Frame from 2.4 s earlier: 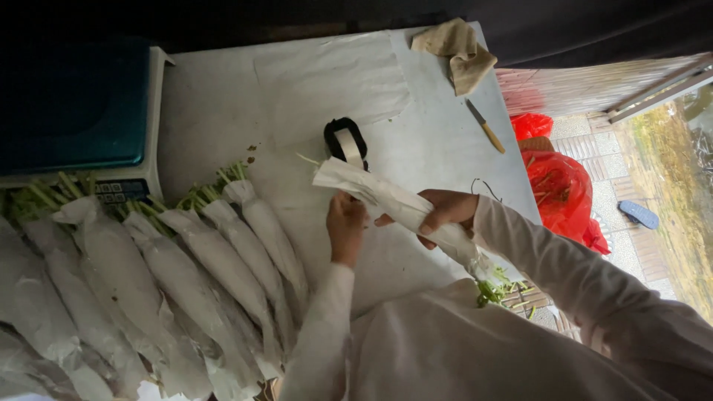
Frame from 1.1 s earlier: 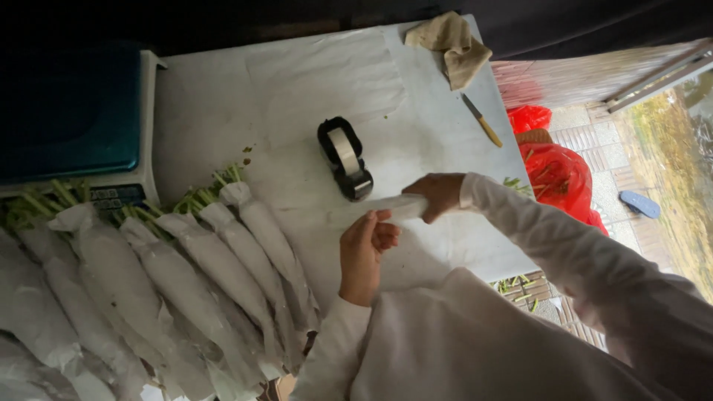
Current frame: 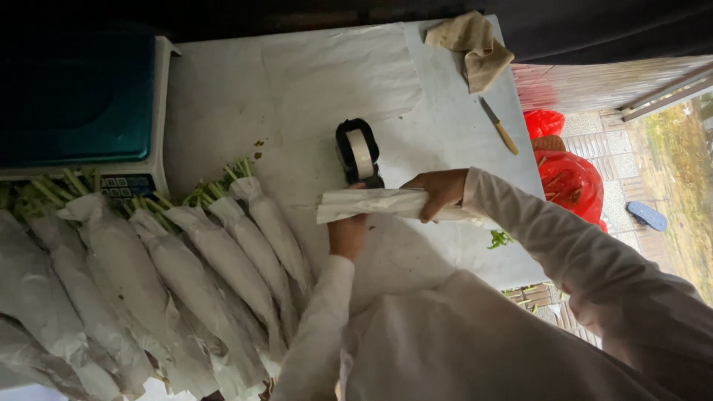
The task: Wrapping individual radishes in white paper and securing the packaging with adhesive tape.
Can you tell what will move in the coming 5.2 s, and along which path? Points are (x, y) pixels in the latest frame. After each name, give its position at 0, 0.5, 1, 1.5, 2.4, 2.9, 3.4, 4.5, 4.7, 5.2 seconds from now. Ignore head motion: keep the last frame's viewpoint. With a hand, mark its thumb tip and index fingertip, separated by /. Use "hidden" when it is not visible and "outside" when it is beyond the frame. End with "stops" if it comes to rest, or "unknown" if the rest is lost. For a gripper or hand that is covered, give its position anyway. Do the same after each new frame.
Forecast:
paper-wrapped white radish: (410, 205) (424, 230) (423, 227) (420, 228) (409, 206) (403, 215) (404, 228) (348, 215) (119, 262) (85, 278)
left hand: (372, 203)/(371, 200) (367, 199)/(362, 189) (380, 193)/(382, 207) (381, 208)/(377, 218) (377, 244)/(355, 217) (373, 235)/(383, 240) (353, 237)/(369, 243) (338, 278)/(301, 266) (182, 292)/(125, 314) (145, 264)/(100, 273)
right hand: (421, 220)/(400, 206) (440, 246)/(414, 231) (438, 242)/(412, 228) (439, 240)/(406, 223) (422, 226)/(400, 197) (414, 239)/(393, 210) (407, 241)/(386, 209) (365, 295)/(307, 275) (353, 299)/(313, 274) (433, 213)/(426, 228)

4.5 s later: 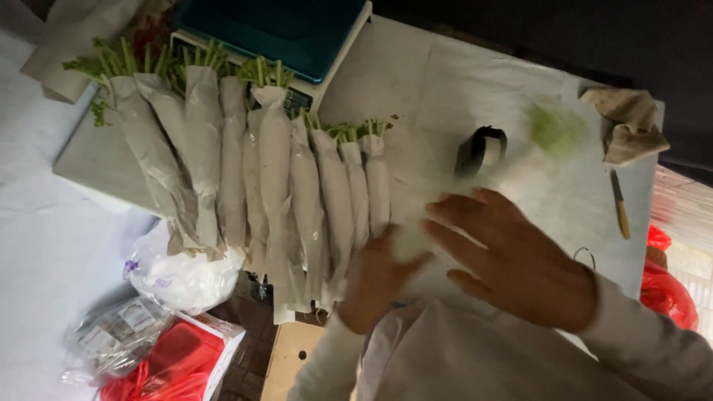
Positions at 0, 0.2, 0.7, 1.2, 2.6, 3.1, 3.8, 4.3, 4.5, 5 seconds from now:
paper-wrapped white radish: (468, 203) (271, 149) (235, 150) hidden hidden hidden hidden hidden hidden hidden
white paper sheet: (496, 106) (496, 106) (496, 106) (488, 99) (582, 226) (564, 228) (574, 228) (571, 231) (571, 231) (564, 234)
left hand: (429, 252)/(394, 229) (298, 197)/(246, 193) (275, 164)/(245, 153) (429, 127)/(413, 118) (527, 270)/(519, 234) (617, 287)/(612, 276) (629, 277)/(620, 277) (639, 271)/(629, 272) (635, 270)/(625, 271) (626, 272)/(621, 275)
right hand: (456, 275)/(427, 227) (456, 267)/(444, 224) (519, 251)/(506, 261) (521, 281)/(515, 284) (643, 280)/(611, 269) (625, 280)/(611, 264) (621, 276)/(609, 268) (620, 280)/(623, 276) stops

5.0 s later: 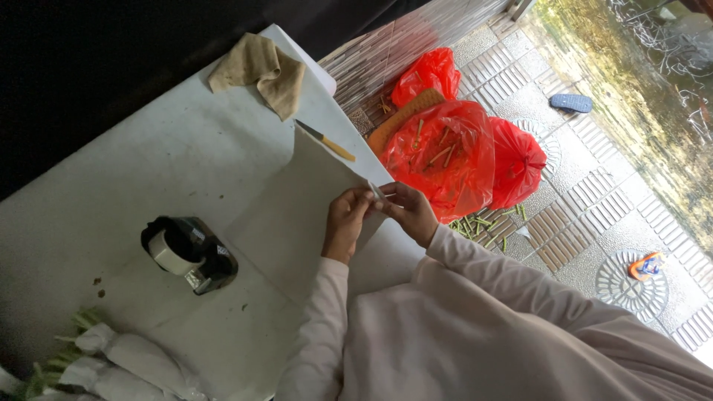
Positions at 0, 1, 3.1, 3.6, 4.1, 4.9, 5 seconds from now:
white radish with green stalks: hidden hidden hidden hidden hidden (540, 171) (566, 177)
white paper sheet: (305, 217) (279, 240) hidden (324, 236) stops
white paper sheet: hidden (460, 0) (233, 128) stops
red plastic bag: (441, 158) (441, 158) (422, 171) (427, 174) (465, 147) (442, 127) (460, 135)
left hand: (371, 191)/(373, 194) (256, 294)/(249, 293) unknown
right hand: (374, 201)/(374, 192) (453, 36)/(459, 11) (410, 122)/(413, 121) (422, 136)/(420, 140) (445, 145)/(450, 152) (570, 184)/(556, 211) (599, 199)/(566, 215)

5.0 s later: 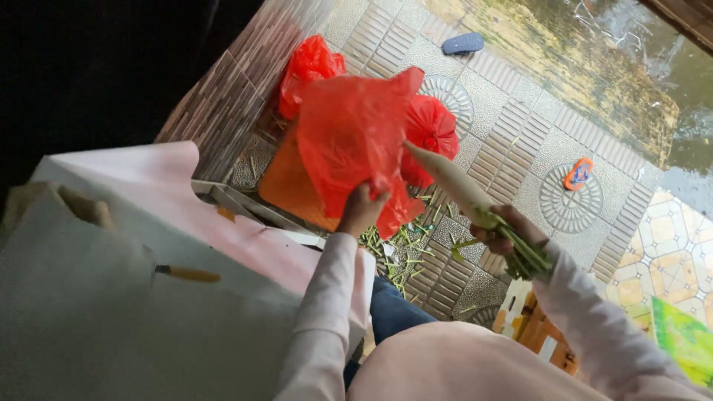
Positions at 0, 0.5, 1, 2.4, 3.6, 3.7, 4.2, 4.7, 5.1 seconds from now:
white radish with green stalks: (457, 184) (443, 154) (346, 229) (387, 236) (359, 195) (342, 206) (263, 287) outside outside
white paper sheet: (217, 340) (217, 340) (217, 340) (217, 340) (217, 340) (217, 340) (217, 340) (217, 340) (263, 362)
red plastic bag: (354, 143) (376, 152) stops
left hand: (393, 190)/(381, 193) (431, 248)/(402, 194) (344, 291)/(326, 265) (367, 298)/(355, 286) (332, 294)/(363, 276) (360, 317)/(369, 308) outside outside outside
right hand: (493, 201)/(470, 223) (424, 230)/(397, 205) (377, 258)/(340, 220) (389, 248)/(352, 218) (383, 194)/(330, 183) (363, 197)/(310, 187) (291, 318)/(236, 257) outside outside

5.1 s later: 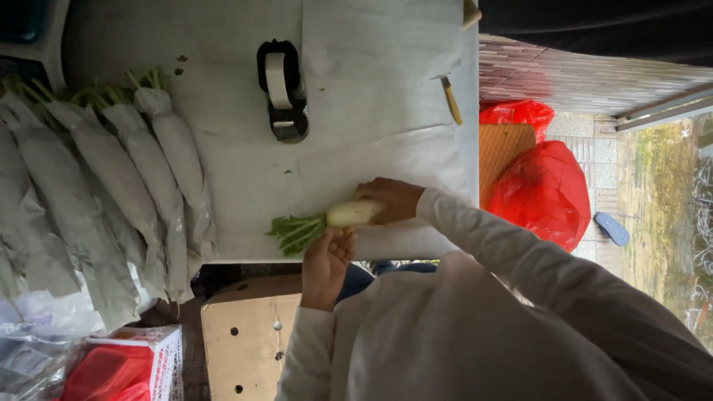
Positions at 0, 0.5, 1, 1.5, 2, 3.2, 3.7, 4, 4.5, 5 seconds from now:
white radish with green stalks: (370, 212) (372, 199) (370, 192) (366, 186) (368, 182) (416, 154) (400, 97) (387, 120) (348, 147) (361, 106)
white paper sheet: (381, 195) (388, 195) (391, 181) (385, 179) (379, 183) (402, 180) (379, 116) (381, 129) (341, 171) (359, 124)
left hand: (331, 228)/(341, 232) (354, 213)/(343, 195) (349, 186)/(345, 188) (366, 207)/(365, 167) (358, 192)/(358, 162) (406, 179)/(439, 159) (421, 178)/(429, 129) (377, 146)/(359, 106) (348, 207)/(343, 207) (309, 222)/(295, 231)
right hand: (370, 223)/(353, 198) (373, 200)/(367, 191) (374, 214)/(366, 205) (372, 201)/(367, 168) (380, 198)/(370, 166) (437, 148)/(381, 82) (427, 39)/(435, 41) (403, 68)/(412, 75) (369, 109)/(343, 72) (316, 145)/(324, 124)

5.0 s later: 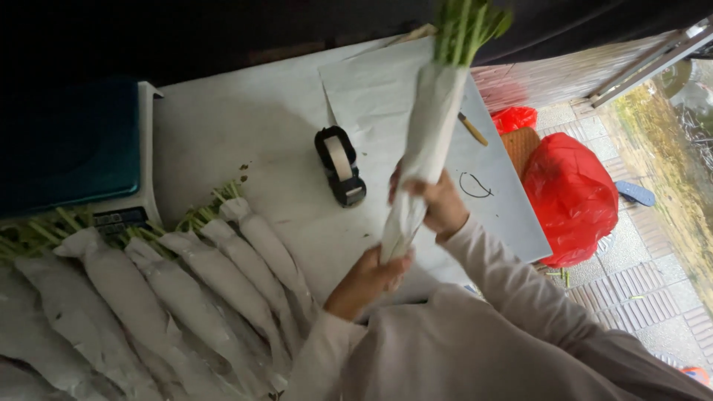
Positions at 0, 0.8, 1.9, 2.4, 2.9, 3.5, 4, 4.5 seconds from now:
white radish with green stalks: (428, 145) (381, 180) (374, 190) (387, 190) (396, 188) (482, 184) (416, 200) (405, 190)
white paper sheet: (423, 162) (389, 196) (391, 203) (402, 204) (408, 201) (496, 187) (427, 199) (415, 189)
black tape dispenser: (340, 167) (340, 167) (336, 143) (333, 161) stops
left hand: (412, 258)/(402, 269) (392, 161)/(364, 146) (350, 196)/(343, 191) (354, 209)/(377, 209) (377, 212)/(388, 218) (371, 203)/(384, 195) (374, 212)/(386, 208) (373, 229)/(383, 232)
right hand: (400, 189)/(395, 171) (380, 218)/(370, 197) (388, 222)/(368, 210) (401, 219)/(385, 213) (398, 210)/(388, 204) (489, 208)/(476, 189) (430, 219)/(412, 209) (423, 202)/(403, 198)

